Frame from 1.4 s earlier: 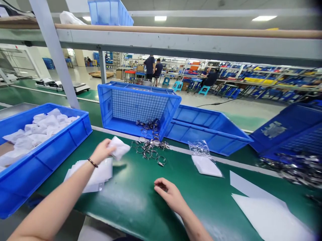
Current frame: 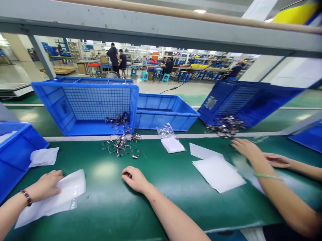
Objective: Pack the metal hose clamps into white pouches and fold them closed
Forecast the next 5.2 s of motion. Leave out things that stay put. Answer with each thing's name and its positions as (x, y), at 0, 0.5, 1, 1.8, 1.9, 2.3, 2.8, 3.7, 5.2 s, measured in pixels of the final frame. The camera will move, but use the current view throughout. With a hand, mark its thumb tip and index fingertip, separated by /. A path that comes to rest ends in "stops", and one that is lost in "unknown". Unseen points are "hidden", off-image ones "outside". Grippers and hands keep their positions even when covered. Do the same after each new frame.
stack of flat white pouches: (54, 197) (91, 172) (90, 170) stops
metal hose clamps: (135, 153) (135, 153) (135, 154) (131, 147) (125, 148) (127, 156) (122, 172) (122, 174) (128, 167)
left hand: (57, 188)/(60, 185) (91, 167)/(93, 160) (127, 177)/(124, 181) (124, 175)/(122, 179) (124, 175)/(123, 179) (123, 171)/(123, 165) (119, 162)/(123, 162) (119, 163)/(124, 163) (108, 170)/(109, 174)
right hand: (124, 177)/(122, 176) (126, 176)/(124, 176) (139, 160)/(135, 160) (129, 146)/(128, 148) (124, 150)/(123, 151) (126, 158)/(126, 159) (123, 173)/(121, 174) (121, 175)/(124, 177) (129, 173)/(126, 176)

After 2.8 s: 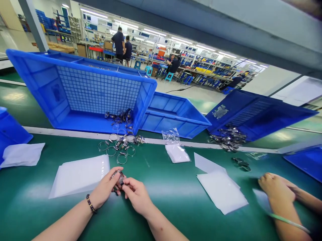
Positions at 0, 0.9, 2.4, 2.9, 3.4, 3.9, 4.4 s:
metal hose clamps: (120, 180) (120, 184) (127, 179) (122, 193) (119, 199) hidden hidden
white pouch with flap: hidden hidden (107, 190) (108, 201) (102, 207) (103, 208) (107, 197)
left hand: (119, 171)/(123, 169) (119, 174)/(124, 172) (105, 179)/(104, 185) (113, 191)/(111, 195) (116, 187)/(118, 188) (114, 188)/(111, 194) (111, 182)/(106, 188)
right hand: (123, 186)/(120, 187) (122, 191)/(124, 192) (131, 189)/(127, 191) (128, 201)/(127, 207) (123, 208)/(117, 207) (126, 203)/(117, 199) (117, 212)/(122, 174)

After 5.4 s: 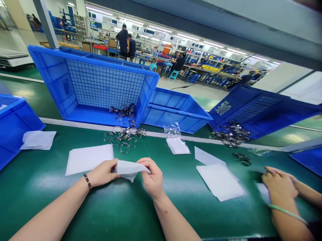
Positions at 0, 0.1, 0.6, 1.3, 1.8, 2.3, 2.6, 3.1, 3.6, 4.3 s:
white pouch with flap: (130, 169) (132, 169) (133, 170) (131, 169) (131, 176) (126, 183) (125, 176) (123, 183) (120, 183) (120, 186)
left hand: (121, 176)/(122, 169) (120, 174)/(122, 173) (119, 173)/(121, 174) (120, 171)/(119, 170) (124, 171)/(123, 175) (125, 167)/(122, 171) (122, 159)/(123, 162) (123, 163)/(119, 165) (120, 161)/(122, 163) (120, 164)/(121, 169)
right hand: (141, 167)/(139, 167) (143, 165)/(141, 167) (145, 164)/(144, 166) (144, 163)/(143, 165) (141, 174)/(142, 177) (133, 164)/(134, 167) (134, 162)/(131, 159) (128, 173)/(125, 167) (133, 162)/(130, 160) (127, 156)/(126, 158)

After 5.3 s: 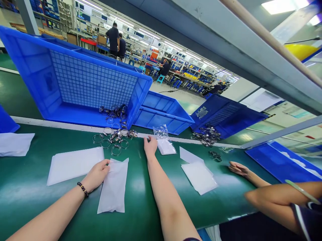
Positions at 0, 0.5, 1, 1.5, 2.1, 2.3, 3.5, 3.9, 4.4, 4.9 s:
left hand: (112, 166)/(114, 167) (110, 162)/(107, 165) (112, 172)/(110, 170) (109, 174)/(110, 172) (100, 182)/(101, 181) (101, 181)/(100, 179) (105, 193)/(106, 180) (104, 194)/(105, 182) (104, 194)/(105, 184) (104, 192)/(105, 185)
right hand: (146, 138)/(148, 136) (125, 170)/(124, 169) (122, 169)/(125, 170) (124, 174)/(125, 170) (134, 188)/(127, 187) (135, 191)/(127, 184) (126, 194)/(129, 181) (126, 195)/(129, 182) stops

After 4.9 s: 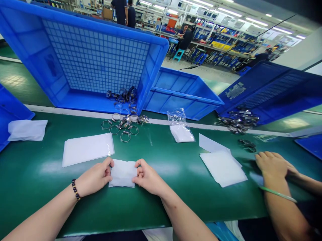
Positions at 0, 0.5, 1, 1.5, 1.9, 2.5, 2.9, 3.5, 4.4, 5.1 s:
white pouch with flap: (123, 173) (123, 173) (122, 172) (123, 172) (123, 169) (125, 170) (125, 168) (125, 168) (124, 170) (38, 158)
left hand: (111, 176)/(113, 170) (110, 176)/(112, 170) (109, 175)/(112, 170) (115, 180)/(111, 172) (115, 177)/(110, 170) (108, 172)/(109, 171) (114, 176)/(110, 175) (110, 163)/(114, 163) (114, 161)/(111, 168) (17, 151)/(17, 156)
right hand: (134, 180)/(135, 169) (137, 184)/(137, 172) (137, 178)/(136, 172) (134, 182)/(137, 171) (133, 176)/(135, 164) (137, 175)/(133, 156) (142, 171)/(136, 152) (140, 167)/(134, 152) (134, 153)/(135, 159) (134, 157)/(135, 161)

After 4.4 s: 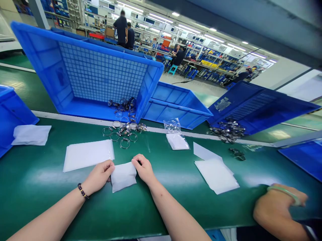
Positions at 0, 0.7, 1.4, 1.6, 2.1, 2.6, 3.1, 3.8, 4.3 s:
white pouch with flap: (124, 176) (40, 162) (20, 160) stops
metal hose clamps: (125, 143) (125, 143) (125, 143) (125, 143) (127, 140) (130, 145) (125, 166) stops
left hand: (115, 166)/(112, 173) (26, 154)/(24, 158) (112, 157)/(114, 154) (124, 177)/(123, 182) (122, 177)/(123, 180) (123, 172)/(124, 164) (126, 174)/(126, 158) (126, 175)/(127, 155) (126, 177)/(127, 157)
right hand: (134, 159)/(135, 165) (134, 162)/(134, 166) (135, 160)/(135, 164) (135, 158)/(131, 158) (129, 145)/(125, 143) (132, 150)/(130, 150) (128, 174)/(125, 171) (129, 174)/(127, 178) (129, 175)/(129, 180)

